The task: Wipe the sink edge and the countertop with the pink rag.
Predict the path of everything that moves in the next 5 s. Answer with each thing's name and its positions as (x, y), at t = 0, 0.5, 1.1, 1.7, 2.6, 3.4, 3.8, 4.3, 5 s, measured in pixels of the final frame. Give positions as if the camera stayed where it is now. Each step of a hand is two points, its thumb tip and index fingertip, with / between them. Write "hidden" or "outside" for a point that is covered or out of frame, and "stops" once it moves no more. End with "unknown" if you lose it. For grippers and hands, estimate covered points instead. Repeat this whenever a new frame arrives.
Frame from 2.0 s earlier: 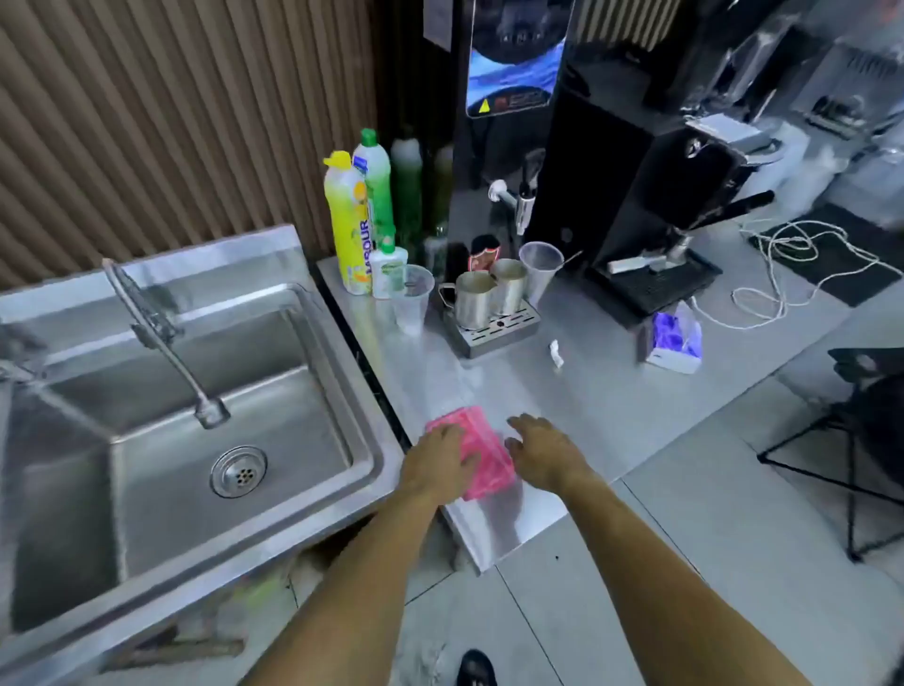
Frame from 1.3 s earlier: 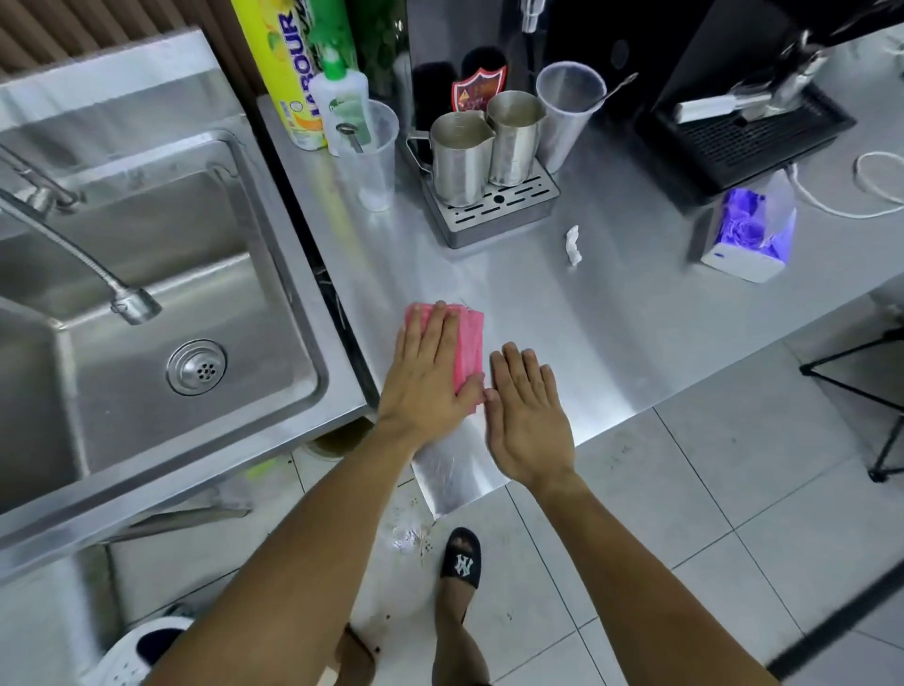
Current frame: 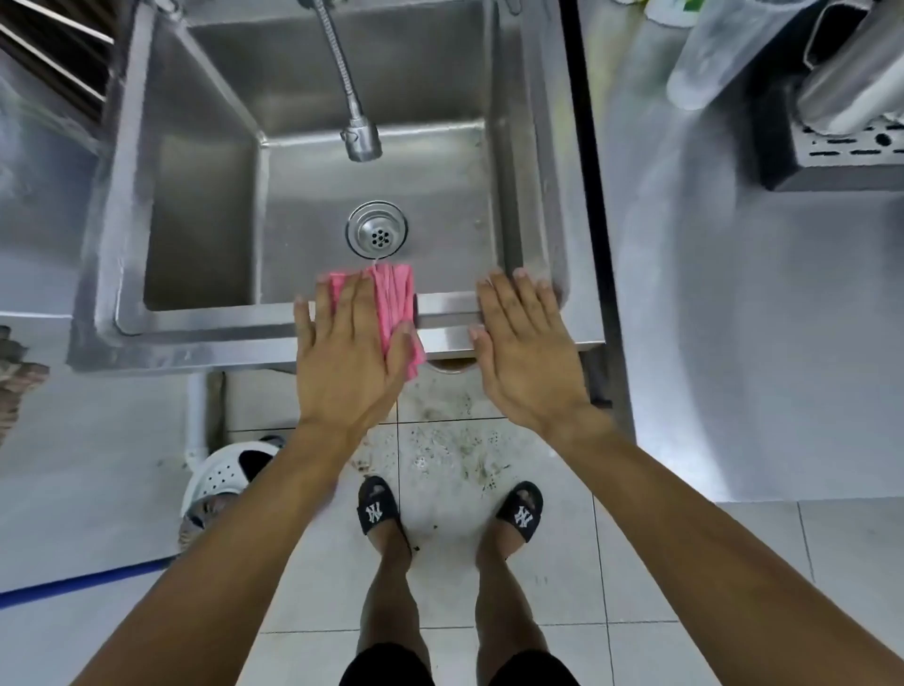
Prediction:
pink rag: (379, 314) (312, 323) (302, 315) (289, 326) (99, 334) (95, 277) (110, 266) (110, 237) (111, 194)
left hand: (400, 322)/(358, 282) (329, 333)/(310, 292) (331, 321)/(314, 281) (311, 346)/(306, 299) (117, 358)/(103, 310) (114, 288)/(88, 239) (119, 277)/(109, 228) (112, 246)/(114, 203) (115, 207)/(112, 159)
right hand: (481, 325)/(491, 282) (481, 321)/(486, 278) (396, 327)/(403, 287) (370, 323)/(386, 283) (183, 344)/(195, 300) (173, 348)/(170, 311) (171, 346)/(173, 309) (167, 360)/(157, 323) (114, 351)/(98, 311)

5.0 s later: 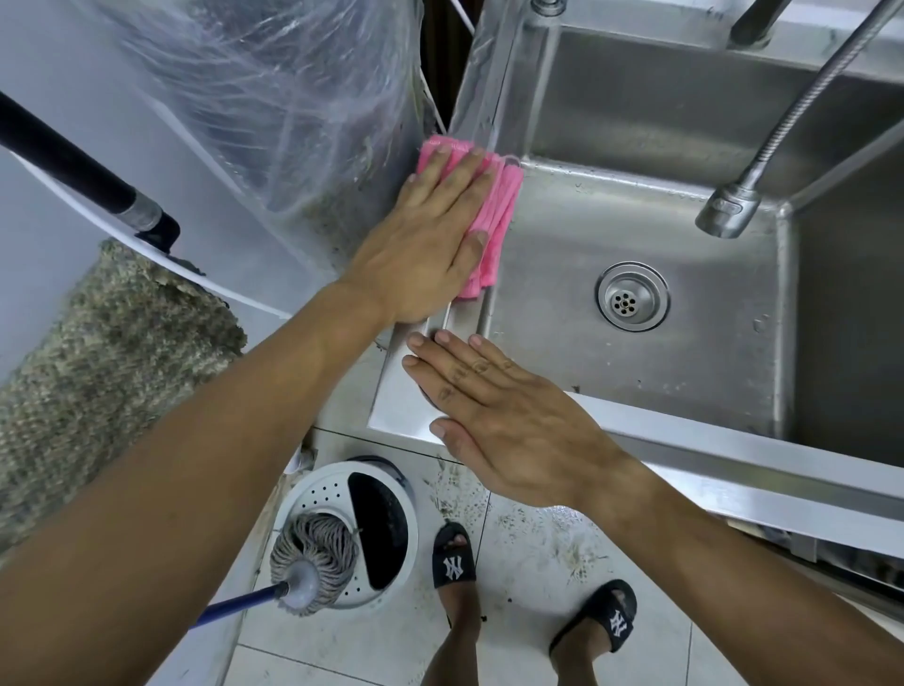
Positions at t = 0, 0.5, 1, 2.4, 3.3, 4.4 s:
pink rag: (470, 209) (458, 240) (430, 323) (482, 170) (459, 157) (500, 72)
left hand: (480, 229)/(483, 167) (465, 258)/(465, 195) (440, 353)/(438, 282) (492, 192)/(492, 136) (481, 295)/(453, 241) (491, 228)/(469, 175)
right hand: (441, 416)/(421, 353) (471, 401)/(452, 369) (523, 449)/(503, 381) (453, 390)/(430, 331) (456, 183)/(442, 139) (490, 94)/(472, 31)

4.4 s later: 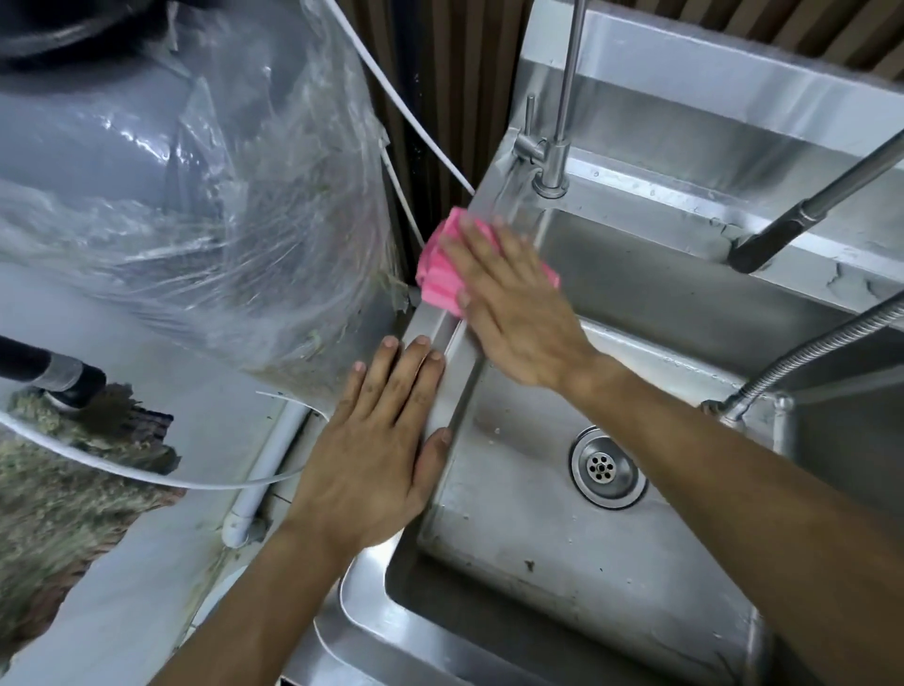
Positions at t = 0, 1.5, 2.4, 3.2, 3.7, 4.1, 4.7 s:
pink rag: (477, 266) (504, 200) (497, 215) (508, 181) (662, 14) (583, 27) (557, 68)
left hand: (439, 427)/(431, 359) (469, 338)/(463, 277) (464, 345)/(463, 280) (464, 347)/(463, 285) (514, 266)/(509, 211) (522, 243)/(520, 192) (523, 244)/(520, 194)
right hand: (464, 285)/(455, 224) (473, 224)/(475, 176) (484, 242)/(488, 193) (499, 195)/(496, 162) (632, 50)/outside (563, 84)/outside (568, 122)/(508, 89)

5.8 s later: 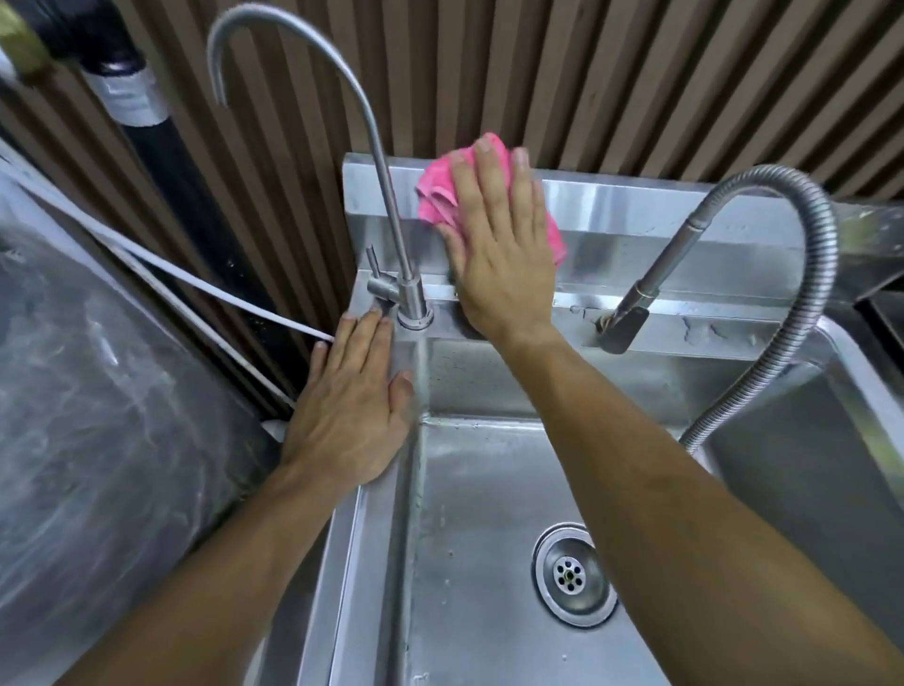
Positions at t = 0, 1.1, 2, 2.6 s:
pink rag: (487, 201) (554, 220) (491, 324) (475, 319)
right hand: (454, 217)/(479, 157) (539, 232)/(564, 175) (435, 326)/(462, 275) (427, 326)/(442, 275)

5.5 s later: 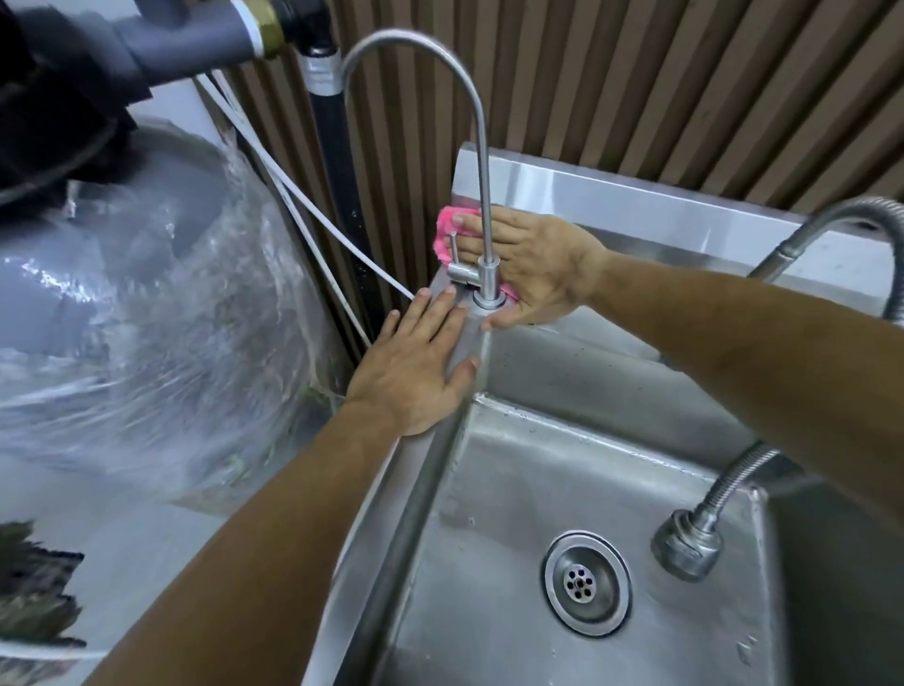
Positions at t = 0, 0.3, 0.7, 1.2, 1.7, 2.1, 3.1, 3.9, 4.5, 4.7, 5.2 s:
pink rag: hidden (535, 275) (595, 310) (558, 307) (588, 317) (623, 321) (620, 312) (619, 315) (683, 320) (815, 363) outside
left hand: (473, 352)/(460, 296) (471, 352)/(460, 297) (463, 353)/(454, 307) (483, 339)/(467, 286) (477, 329)/(468, 283) (480, 332)/(469, 285) (539, 331)/(560, 278) (560, 326)/(562, 272) (565, 340)/(561, 281) (580, 342)/(581, 279) (621, 327)/(634, 276)

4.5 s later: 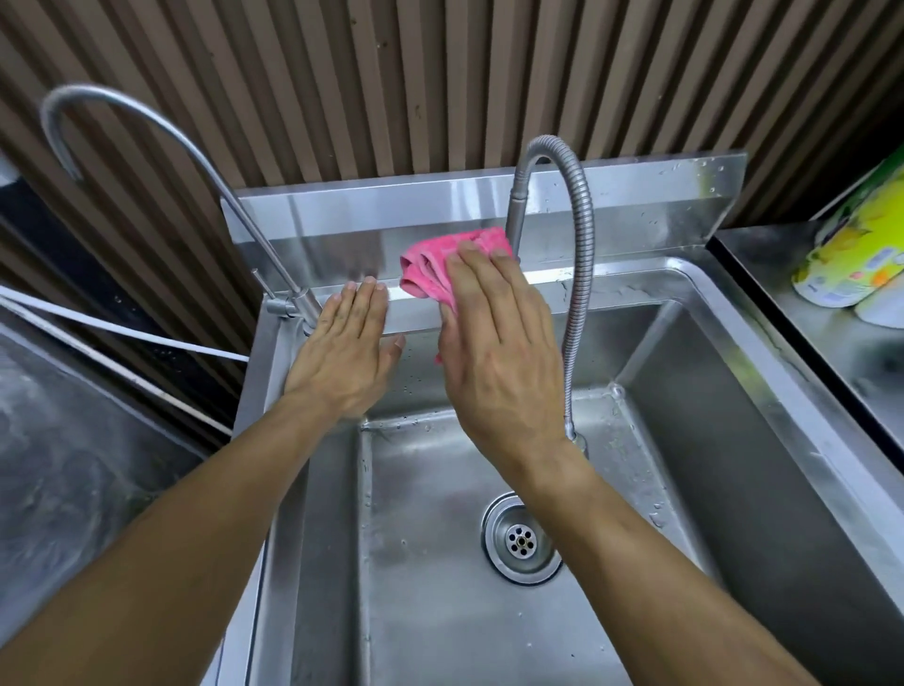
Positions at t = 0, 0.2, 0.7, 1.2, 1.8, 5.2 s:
pink rag: (455, 279) (532, 272) (625, 183) (590, 188) (659, 171) hidden
left hand: (399, 336)/(378, 286) (412, 332)/(391, 278) (444, 305)/(436, 259) (440, 304)/(436, 261) (438, 307)/(436, 264) (446, 313)/(438, 274)
right hand: (460, 302)/(469, 255) (543, 314)/(552, 256) (633, 199)/(645, 160) (579, 221)/(593, 166) (635, 176)/(666, 137) unknown

